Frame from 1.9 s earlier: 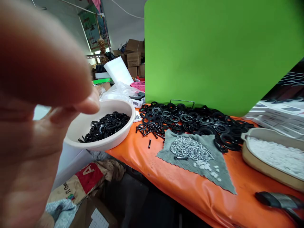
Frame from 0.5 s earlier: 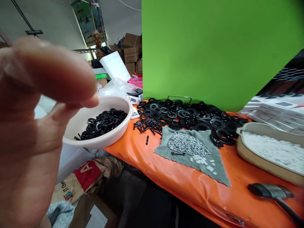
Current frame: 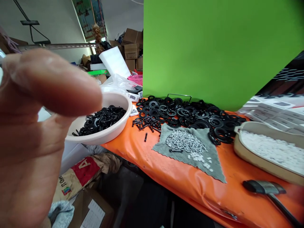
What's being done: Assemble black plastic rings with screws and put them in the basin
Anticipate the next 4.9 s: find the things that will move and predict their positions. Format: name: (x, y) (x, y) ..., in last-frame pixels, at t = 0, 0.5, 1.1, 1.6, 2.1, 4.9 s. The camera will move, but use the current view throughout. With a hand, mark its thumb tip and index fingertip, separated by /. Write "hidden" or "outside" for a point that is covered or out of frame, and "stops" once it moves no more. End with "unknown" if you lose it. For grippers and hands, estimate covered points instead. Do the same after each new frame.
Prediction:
black plastic pin: (176, 151) (176, 151) (175, 153) (169, 169) (171, 188) hidden

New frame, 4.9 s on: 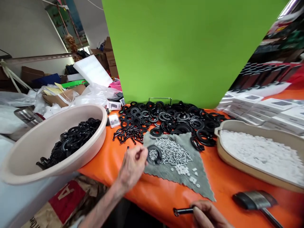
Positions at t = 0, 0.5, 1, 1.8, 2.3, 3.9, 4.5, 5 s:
black plastic pin: hidden hidden (182, 218) (170, 197) (161, 193) stops
black plastic ring: (153, 155) (155, 192) (157, 197) (158, 199) (159, 198) stops
left hand: (148, 148)/(151, 156) (154, 206)/(158, 177) (164, 219)/(165, 196) (163, 209)/(163, 192) (156, 193)/(162, 195) (157, 194)/(160, 202) (156, 194)/(160, 203) (156, 194)/(162, 198)

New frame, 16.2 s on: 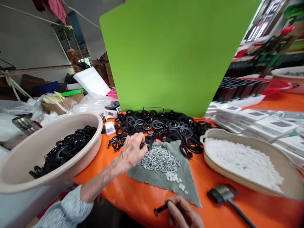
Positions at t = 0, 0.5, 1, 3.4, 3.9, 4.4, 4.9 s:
black rubber mallet: (224, 195) (224, 195) (224, 195) hidden hidden (230, 196) (227, 195)
black plastic pin: hidden hidden (174, 218) (152, 205) (150, 204) (152, 204) (153, 203)
black plastic ring: (147, 143) (146, 194) (152, 204) stops
left hand: (143, 146)/(145, 146) (150, 213)/(150, 183) (159, 221)/(152, 193) (149, 201)/(153, 210) (148, 201)/(153, 210) (148, 202)/(153, 210) (149, 201)/(153, 207)

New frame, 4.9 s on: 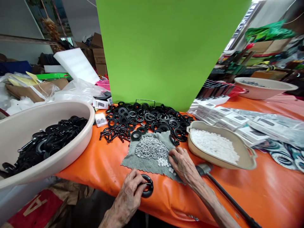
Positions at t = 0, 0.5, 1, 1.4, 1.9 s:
black plastic pin: (147, 184) (143, 185) (143, 186) (142, 188) (140, 193)
black plastic ring: (146, 186) (142, 187) (142, 188) (142, 192) (140, 196)
small silver screw: hidden hidden hidden (153, 180) (155, 187)
left hand: (144, 183)/(147, 187) (138, 186)/(143, 189) (139, 188)/(143, 190) (140, 186)/(141, 192) (139, 191)/(140, 197)
right hand: (170, 155)/(169, 157) (169, 156)/(168, 157) (169, 155)/(167, 157) (157, 177)/(154, 176) (158, 190)/(157, 191)

